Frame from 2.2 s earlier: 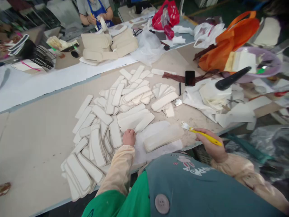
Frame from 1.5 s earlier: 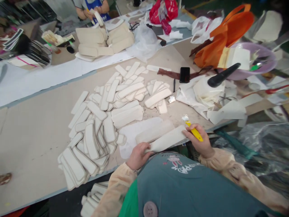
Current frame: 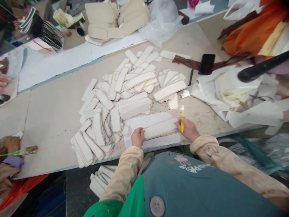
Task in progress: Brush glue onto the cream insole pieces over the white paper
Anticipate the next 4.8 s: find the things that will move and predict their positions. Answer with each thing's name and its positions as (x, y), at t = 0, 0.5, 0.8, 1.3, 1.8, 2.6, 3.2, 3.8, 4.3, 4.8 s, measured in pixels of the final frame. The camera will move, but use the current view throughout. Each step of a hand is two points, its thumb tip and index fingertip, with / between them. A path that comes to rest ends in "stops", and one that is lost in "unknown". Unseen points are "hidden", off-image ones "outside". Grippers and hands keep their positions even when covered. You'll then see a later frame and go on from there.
yellow-handled glue brush: (182, 121) (183, 120) (162, 130) (181, 124) (190, 124) (178, 125) (176, 127) (181, 126) (181, 128) (190, 130)
cream insole piece: (160, 129) (160, 129) (158, 129) (161, 128) (168, 130) (157, 127) (156, 127) (144, 118) (146, 122) (153, 122)
left hand: (143, 131)/(143, 129) (143, 130)/(143, 129) (143, 130)/(142, 130) (144, 130)/(143, 131) (161, 127)/(159, 126) (146, 112)/(148, 110) (146, 112)/(148, 110) (120, 107)/(123, 103) (136, 111)/(133, 106) (142, 111)/(139, 107)
right hand: (176, 124)/(178, 124) (178, 123)/(179, 122) (162, 136)/(160, 134) (177, 131)/(177, 127) (181, 134)/(185, 126) (164, 127)/(172, 124) (163, 129)/(170, 125) (167, 129)/(175, 126) (169, 131)/(176, 128) (178, 133)/(183, 129)

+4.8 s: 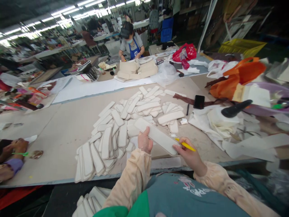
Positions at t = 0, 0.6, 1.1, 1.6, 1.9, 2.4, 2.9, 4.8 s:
yellow-handled glue brush: (185, 145) (204, 143) (216, 145) (219, 146) (222, 141) (205, 139) (184, 141) (226, 158)
cream insole piece: (157, 136) (167, 136) (170, 136) (175, 138) (173, 136) (168, 143) (163, 150) (174, 113)
left hand: (150, 126)/(148, 123) (151, 124)/(149, 123) (156, 126)/(154, 125) (160, 126)/(159, 125) (158, 129)/(157, 127) (151, 140)/(151, 141) (148, 146)/(147, 150) unknown
right hand: (175, 146)/(180, 144) (192, 146)/(198, 144) (205, 148)/(210, 145) (208, 147)/(212, 144) (212, 142)/(216, 141) (196, 140)/(200, 139) (180, 144)/(180, 141) (219, 159)/(218, 154)

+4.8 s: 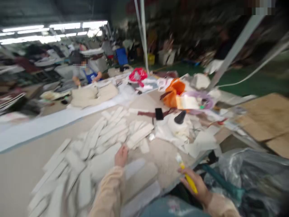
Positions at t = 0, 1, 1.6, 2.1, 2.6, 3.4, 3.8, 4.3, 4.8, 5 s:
yellow-handled glue brush: (187, 175) (154, 174) (126, 208) (142, 189) (137, 204) (154, 189) outside (153, 185) (144, 191) (145, 191)
right hand: (184, 179)/(181, 173) (153, 184)/(152, 177) outside (137, 190)/(140, 195) (132, 208)/(135, 213) (151, 192)/(153, 194) outside (148, 188)/(150, 190) (141, 195)/(144, 197) (144, 194)/(146, 195)

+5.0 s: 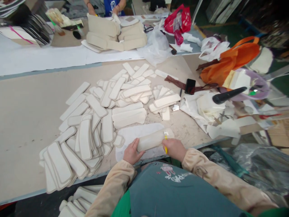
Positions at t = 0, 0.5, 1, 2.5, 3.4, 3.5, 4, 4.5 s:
yellow-handled glue brush: (166, 144) (154, 148) (153, 145) (164, 147) (188, 149) (188, 150) (187, 148) (187, 148)
left hand: (143, 151)/(139, 139) (144, 152)/(139, 139) (144, 152)/(139, 139) (143, 151)/(139, 138) (129, 124)/(130, 121) (129, 124)/(130, 121) (129, 123)/(128, 123) (131, 125)/(130, 124)
right hand: (165, 145)/(166, 146) (152, 149)/(152, 153) (150, 146)/(150, 149) (163, 150)/(163, 150) (182, 151)/(180, 148) (183, 151)/(180, 147) (182, 149)/(180, 146) (181, 150)/(179, 146)

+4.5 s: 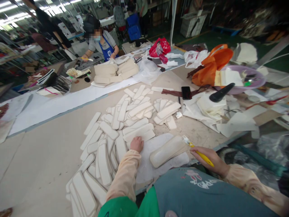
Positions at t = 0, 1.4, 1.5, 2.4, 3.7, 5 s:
yellow-handled glue brush: (200, 153) (204, 147) (205, 146) (185, 134) (183, 136) (188, 138)
cream insole piece: (140, 133) (185, 165) (184, 163) (170, 149) (168, 150) (176, 150)
left hand: (142, 141)/(141, 140) (174, 180)/(172, 181) (170, 178)/(167, 180) (157, 160)/(151, 157) (155, 163)/(152, 164) (161, 153)/(157, 154)
right hand: (195, 155)/(191, 152) (197, 149)/(198, 148) (198, 148)/(198, 146) (182, 137)/(183, 137) (179, 139)/(180, 139) (184, 144)/(183, 137)

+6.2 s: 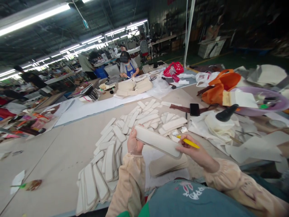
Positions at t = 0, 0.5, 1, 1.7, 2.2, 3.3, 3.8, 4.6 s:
yellow-handled glue brush: (187, 142) (185, 140) (178, 139) (180, 138) (179, 139) (185, 139) (190, 140) (206, 138)
cream insole piece: (158, 142) (157, 137) (153, 136) (155, 135) (155, 139) (155, 138) (159, 138) (174, 143)
left hand: (136, 129)/(136, 125) (143, 129)/(143, 126) (143, 130)/(143, 126) (146, 127)/(145, 124) (137, 125)/(137, 124) (137, 130)/(134, 129) (138, 129)/(138, 128) (153, 141)/(152, 144)
right hand: (178, 147)/(181, 141) (175, 144)/(177, 139) (171, 146)/(175, 143) (170, 141)/(174, 141) (170, 143)/(174, 141) (176, 141)/(180, 139) (179, 142)/(184, 141) (196, 138)/(199, 137)

